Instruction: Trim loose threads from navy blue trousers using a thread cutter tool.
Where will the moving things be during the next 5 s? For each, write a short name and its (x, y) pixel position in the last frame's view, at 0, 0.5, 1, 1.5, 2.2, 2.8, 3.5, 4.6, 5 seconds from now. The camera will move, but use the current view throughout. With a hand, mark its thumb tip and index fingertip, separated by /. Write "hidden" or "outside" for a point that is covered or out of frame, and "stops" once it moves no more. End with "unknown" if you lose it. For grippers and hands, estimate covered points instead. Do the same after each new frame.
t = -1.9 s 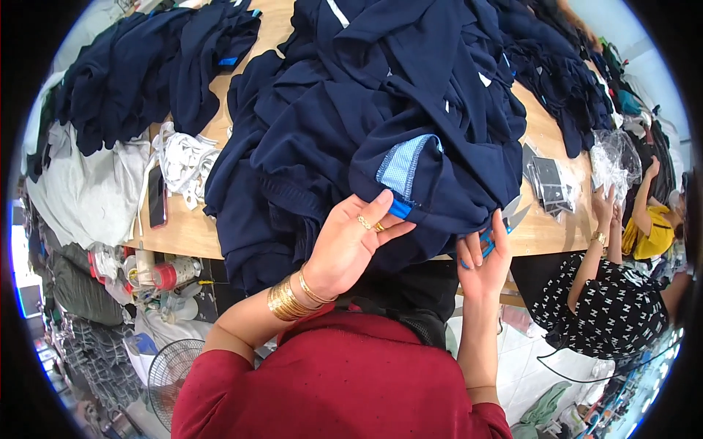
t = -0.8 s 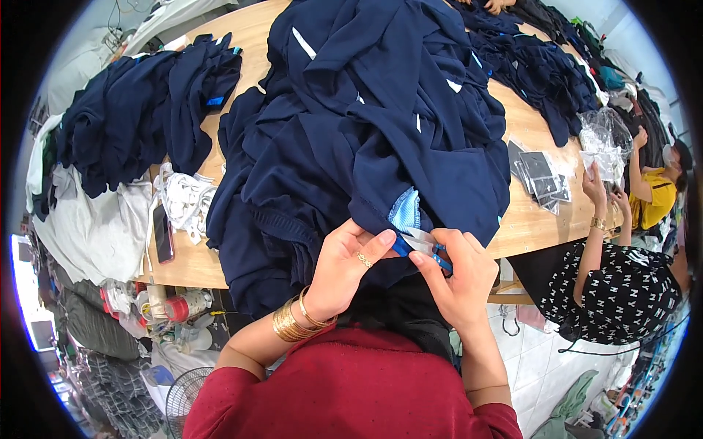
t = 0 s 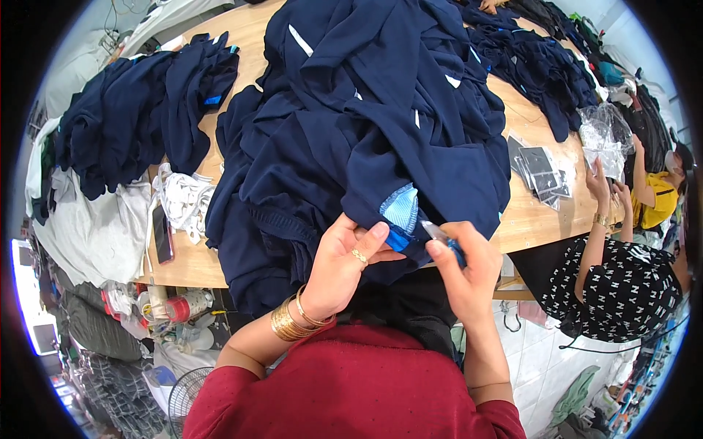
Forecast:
navy blue trousers: (357, 187) (354, 192) (345, 209) (348, 195) (368, 201) (362, 216) (368, 237) (429, 200) (437, 192)
blue thread cutter: (445, 241) (467, 238) (406, 175) (400, 153) (492, 143) (510, 160) (486, 135) (466, 221) (469, 218)
left hand: (381, 225)/(391, 205) (370, 234)/(374, 205) (327, 153)/(321, 131) (358, 119)/(338, 91) (352, 147)/(362, 146) (348, 159)/(357, 170) (413, 218)/(403, 231) (435, 195)/(437, 187) (439, 196)/(440, 189)
right hand: (428, 242)/(442, 237) (443, 239)/(456, 228) (394, 174)/(408, 150) (381, 163)/(387, 159) (472, 145)/(469, 143) (497, 160)/(487, 153) (463, 140)/(461, 143) (449, 227)/(470, 213) (451, 224)/(472, 210)

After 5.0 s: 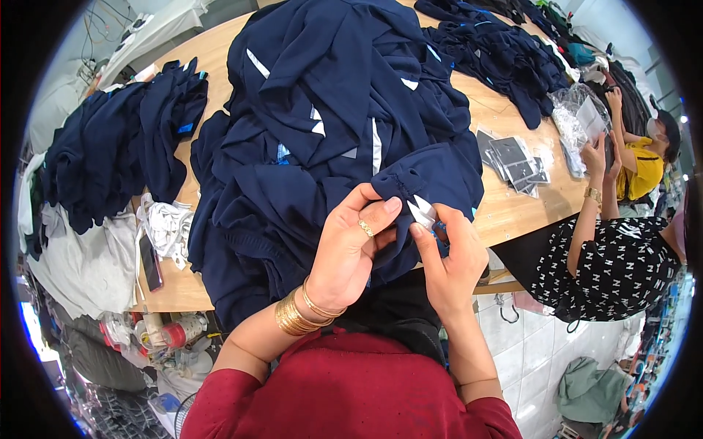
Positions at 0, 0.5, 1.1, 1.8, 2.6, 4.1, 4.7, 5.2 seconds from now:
navy blue trousers: (390, 198) (393, 200) (392, 199) (389, 210) (350, 234) (380, 234) (382, 242) (368, 249)
blue thread cutter: (429, 218) (430, 223) (440, 224) (483, 233) (443, 212) (420, 244) (405, 211) (395, 214)
left hand: (392, 200)/(393, 193) (397, 203)/(398, 195) (395, 203)/(388, 199) (393, 219)/(396, 195) (381, 248)/(381, 233) (380, 235)/(370, 231) (388, 218)/(387, 215) (358, 223)/(365, 199)
right hand: (411, 226)/(431, 210) (414, 228)/(431, 216) (424, 227)/(437, 217) (454, 209)/(457, 206) (408, 225)/(414, 229) (397, 237)/(405, 227) (398, 227)/(413, 220) (385, 230)/(395, 218)

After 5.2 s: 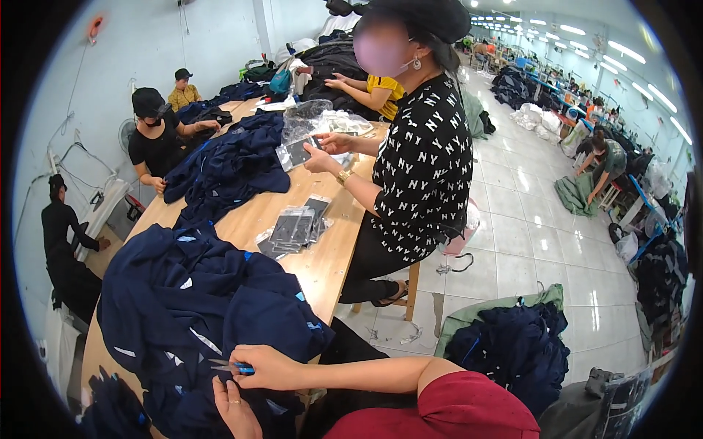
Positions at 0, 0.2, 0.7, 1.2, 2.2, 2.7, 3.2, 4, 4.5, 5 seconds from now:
navy blue trousers: (250, 395) (249, 397) (248, 397) (245, 390) (251, 395) (234, 390) (245, 394) (233, 397) (207, 411) (229, 414)
blue thread cutter: (234, 368) (231, 370) (228, 372) (235, 363) (226, 367) (237, 353) (243, 375) (229, 381) (240, 370) (278, 381)
left hand: (235, 388)/(227, 373) (231, 388)/(224, 375) (221, 386)/(215, 373) (225, 379)/(227, 378) (229, 387)/(229, 384) (224, 377)/(227, 373) (231, 380)/(234, 377) (239, 403)/(233, 398) (177, 431)/(168, 427) (205, 438)/(194, 436)
right hand: (239, 380)/(239, 369) (236, 382)/(235, 370) (230, 385)/(231, 375) (234, 379)/(238, 372) (233, 381)/(236, 377) (238, 366)/(239, 366) (239, 383)/(239, 374) (238, 391)/(232, 378) (242, 357)/(223, 361) (274, 374)/(253, 376)

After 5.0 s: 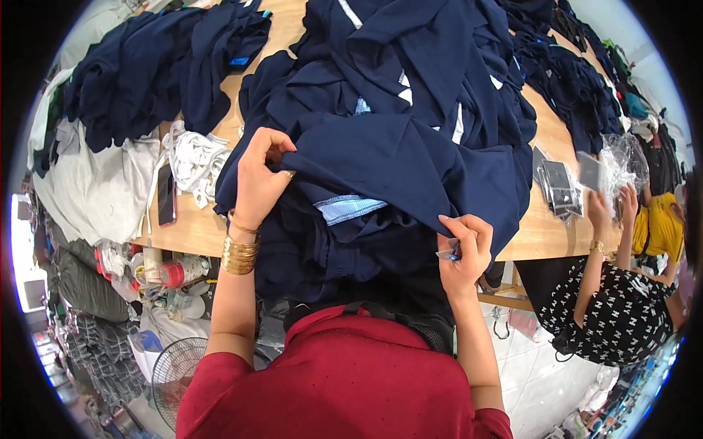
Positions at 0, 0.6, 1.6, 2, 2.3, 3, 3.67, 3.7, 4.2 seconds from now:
navy blue trousers: (362, 192) (395, 193) (402, 183) (420, 191) (401, 223) (514, 285) (485, 196) (487, 198) (445, 254)
blue thread cutter: (450, 251) (520, 223) (522, 232) stops
left hand: (288, 163)/(285, 149) (303, 219)/(293, 147) (315, 223)/(344, 181) (317, 197)/(335, 185) (365, 203)/(372, 186) (499, 402)/(499, 385) (431, 221)/(445, 196) (420, 219)/(433, 196) (382, 132)/(391, 137)
right hand: (444, 234)/(446, 217) (512, 228)/(528, 218) (363, 203)/(366, 188) (342, 225)/(354, 206) (394, 252)/(399, 208) (452, 194)/(460, 158) (489, 267)/(543, 227) (506, 258)/(555, 213) (504, 303)/(510, 275)

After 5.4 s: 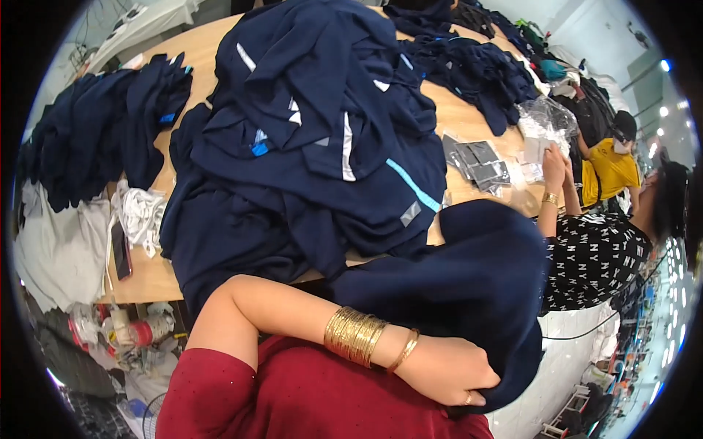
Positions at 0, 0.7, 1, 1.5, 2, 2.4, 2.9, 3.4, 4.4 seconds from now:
navy blue trousers: (461, 291) (457, 323) (459, 316) (447, 286) (458, 346) (448, 299) (451, 195) (431, 235) (342, 34)
left hand: (479, 401)/(465, 384) (422, 398)/(409, 384) (422, 317)/(444, 272) (468, 311)/(471, 285) (486, 380)/(493, 356) (446, 261)/(450, 244) (464, 280)/(478, 228) (423, 167)/(437, 149) unknown
right hand: (341, 334)/(333, 326) (436, 324)/(432, 316) (485, 321)/(483, 313) (430, 316)/(433, 304) (447, 318)/(451, 301) (497, 335)/(499, 310) (418, 277)/(478, 212) (473, 225)/(483, 161) (591, 54)/(587, 22)

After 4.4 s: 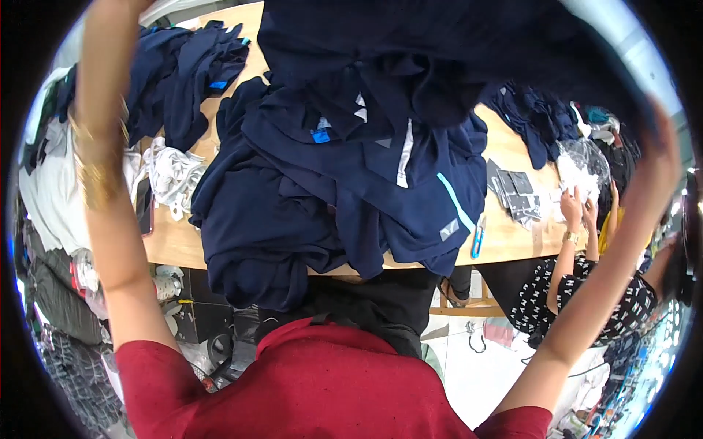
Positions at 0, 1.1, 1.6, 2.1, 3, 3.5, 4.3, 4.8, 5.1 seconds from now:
navy blue trousers: (428, 44) (343, 156) (349, 151) (349, 151) (349, 151) (349, 151) (351, 167) (327, 167) (329, 164)
blue thread cutter: (478, 237) (478, 237) (478, 237) (478, 237) (478, 237) (478, 237) (487, 243) (481, 218) (483, 160)
left hand: outside (236, 183)/(240, 173) (242, 189)/(247, 181) (247, 195)/(252, 187) (314, 199)/(324, 196) (381, 184)/(387, 165) (284, 180)/(298, 159) (208, 179)/(215, 162) (177, 131)/(183, 123)

